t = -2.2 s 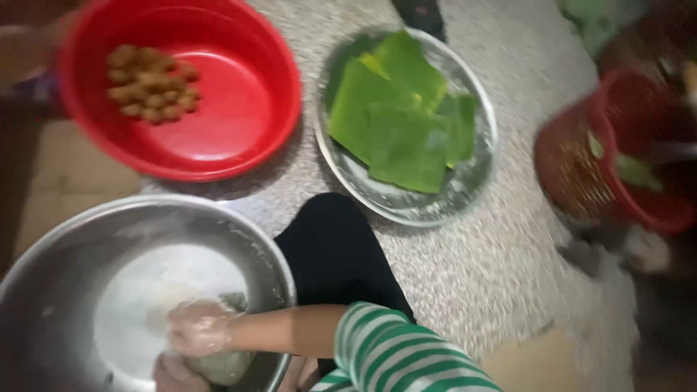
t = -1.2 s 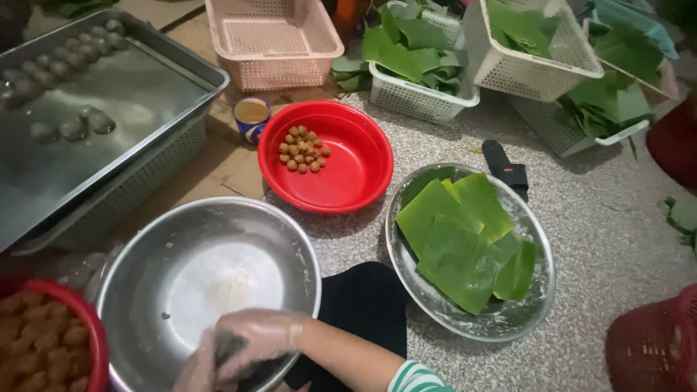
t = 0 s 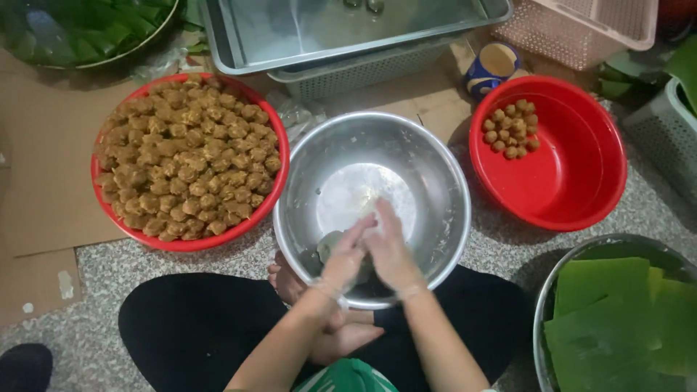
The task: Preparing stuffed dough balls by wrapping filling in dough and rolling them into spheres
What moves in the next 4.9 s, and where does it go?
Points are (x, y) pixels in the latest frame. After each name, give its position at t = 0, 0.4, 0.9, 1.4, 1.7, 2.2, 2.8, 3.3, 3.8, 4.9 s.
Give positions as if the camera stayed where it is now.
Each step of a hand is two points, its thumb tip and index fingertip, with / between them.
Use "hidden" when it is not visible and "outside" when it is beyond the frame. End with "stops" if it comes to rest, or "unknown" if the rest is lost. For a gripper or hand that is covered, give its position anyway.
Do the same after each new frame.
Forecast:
small gray-green dough ball: hidden hidden (318, 235) (323, 218) (336, 221) (363, 225) (359, 232) (388, 211) (420, 199) (403, 214)
left hand: (369, 243)/(374, 216) (356, 236)/(381, 236) (309, 213)/(323, 219) (316, 210)/(326, 199) (353, 220)/(363, 206) (319, 219)/(366, 203) (357, 217)/(369, 219) (386, 212)/(381, 204) (411, 191)/(431, 208) (412, 231)/(403, 217)
right hand: (369, 234)/(379, 203) (338, 223)/(358, 192) (356, 169)/(363, 164) (339, 238)/(342, 243) (354, 226)/(347, 231) (358, 224)/(351, 232) (520, 166)/(514, 168) (498, 166)/(506, 161) (422, 201)/(435, 187) (404, 217)/(403, 198)

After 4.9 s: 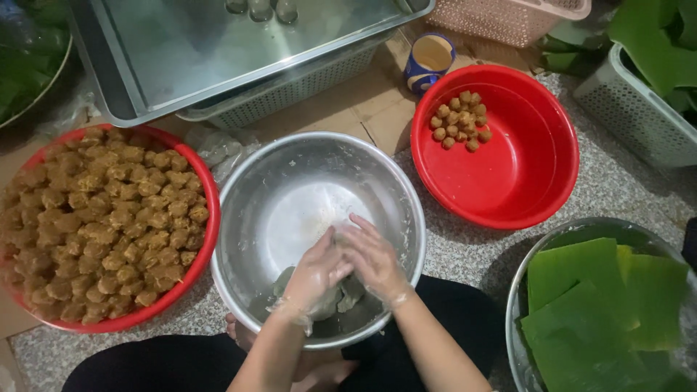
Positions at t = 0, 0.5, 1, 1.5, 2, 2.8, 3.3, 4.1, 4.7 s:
small gray-green dough ball: (342, 248) (360, 248) (357, 254) (356, 252) (353, 253) (356, 254) (349, 256) hidden hidden
left hand: (352, 268)/(346, 248) (356, 254)/(356, 227) (353, 252)/(359, 236) (342, 241)/(364, 234) (348, 258)/(350, 244) (354, 262)/(351, 241) (342, 248)/(348, 240) (315, 265)/(323, 230) (321, 256)/(338, 244)
right hand: (344, 252)/(338, 231) (348, 265)/(357, 225) (359, 258)/(357, 234) (341, 265)/(356, 223) (356, 263)/(350, 228) (357, 270)/(365, 245) (353, 265)/(359, 250) (313, 272)/(323, 226) (309, 254)/(321, 214)

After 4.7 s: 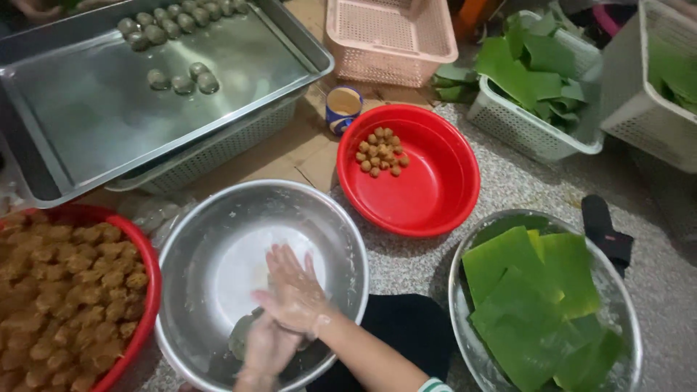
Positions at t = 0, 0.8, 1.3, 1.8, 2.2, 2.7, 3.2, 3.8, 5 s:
small red plastic basin with a few filling balls: (408, 170) (415, 168) (422, 176) (412, 183) stops
large lump of gray-green dough: (256, 335) (256, 335) (256, 335) (256, 335) (256, 335) (256, 335) (256, 335) (201, 345) outside
small gray-green dough ball: hidden (254, 310) (261, 331) (268, 317) (274, 306) (280, 292) (222, 175) (177, 96) (177, 96)
left hand: (268, 304)/(286, 288) (245, 301)/(251, 282) (262, 308)/(267, 288) (271, 284)/(286, 266) (268, 317)/(281, 295) (206, 313)/(234, 295) (232, 324)/(244, 318) (224, 319)/(240, 315) (195, 320)/(243, 311)
right hand: (248, 304)/(258, 262) (431, 223)/(415, 203) (397, 240)/(388, 217) (265, 295)/(268, 257) (250, 342)/(252, 296) (285, 265)/(282, 277) (222, 156)/(221, 162) (203, 99)/(203, 99) (245, 310)/(240, 317)

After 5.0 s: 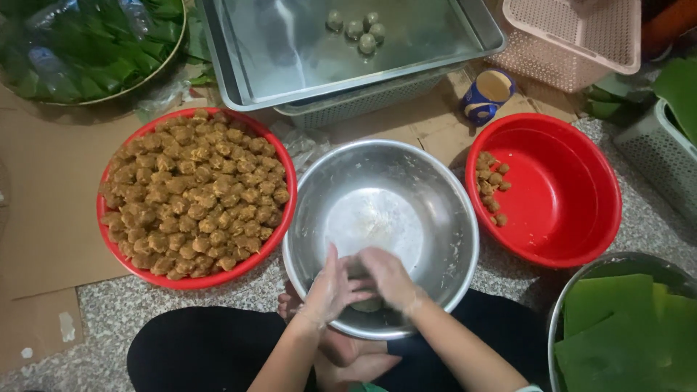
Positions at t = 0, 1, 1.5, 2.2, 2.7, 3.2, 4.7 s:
small gray-green dough ball: hidden hidden (371, 286) hidden hidden (387, 287) (372, 274)
left hand: (331, 248)/(358, 257) (363, 268)/(360, 251) (360, 263)/(364, 263) (353, 306)/(355, 260) (356, 262)/(378, 253) (383, 274)/(390, 272) (376, 270)/(378, 259)
right hand: (368, 256)/(361, 260) (360, 298)/(358, 280) (372, 287)/(372, 282) (352, 277)/(365, 224) (361, 275)/(361, 234) (393, 258)/(399, 238) (493, 216)/(498, 212)

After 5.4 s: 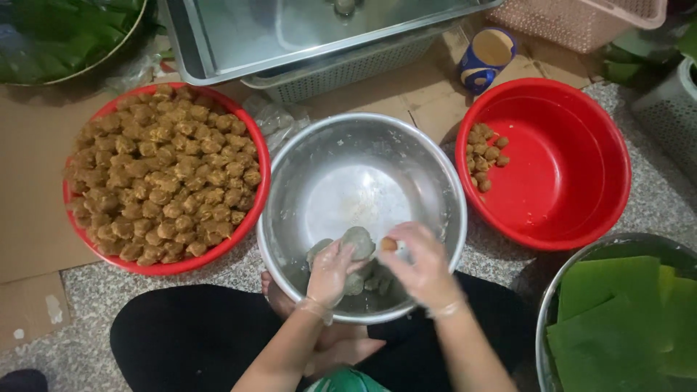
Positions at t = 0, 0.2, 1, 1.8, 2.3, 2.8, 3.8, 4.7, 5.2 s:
small gray-green dough ball: (357, 243) (356, 250) (350, 266) (362, 271) (361, 273) (364, 277) (366, 272) (375, 268) (373, 277)
brown filling ball: (389, 244) (360, 255) hidden hidden (363, 272) (364, 276) hidden hidden hidden
left hand: (350, 243)/(350, 237) (342, 249)/(356, 244) (355, 278)/(348, 240) (361, 271)/(360, 249) (370, 289)/(369, 247) (361, 287)/(367, 266) (357, 281)/(367, 257) (368, 280)/(369, 250) (368, 285)/(373, 269)
right hand: (383, 248)/(390, 232) (353, 264)/(360, 250) (353, 276)/(346, 253) (348, 289)/(356, 250) (358, 286)/(363, 250) (365, 290)/(368, 268) (364, 283)/(366, 260) (376, 276)/(381, 254) (381, 284)/(380, 267)

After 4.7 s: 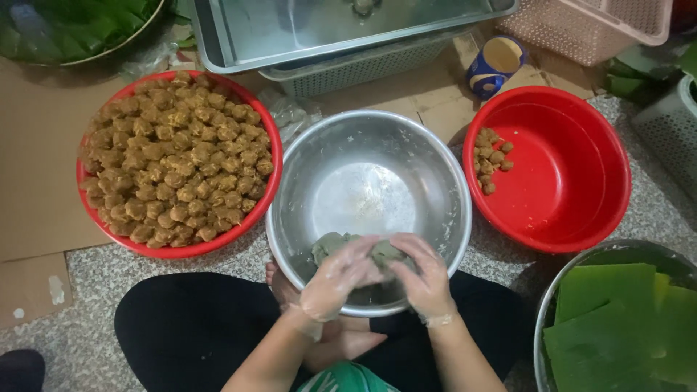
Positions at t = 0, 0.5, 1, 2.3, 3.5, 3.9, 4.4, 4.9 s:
left hand: (379, 265)/(379, 237) (378, 270)/(384, 255) (372, 256)/(376, 246) (371, 248)/(380, 247) (329, 272)/(347, 225) (360, 246)/(370, 226) (335, 238)/(348, 215) (356, 239)/(365, 222)
right hand: (385, 263)/(391, 241) (390, 271)/(390, 254) (378, 280)/(385, 246) (381, 265)/(387, 252) (344, 235)/(373, 185) (331, 249)/(358, 198) (325, 262)/(334, 226) (363, 218)/(377, 189)

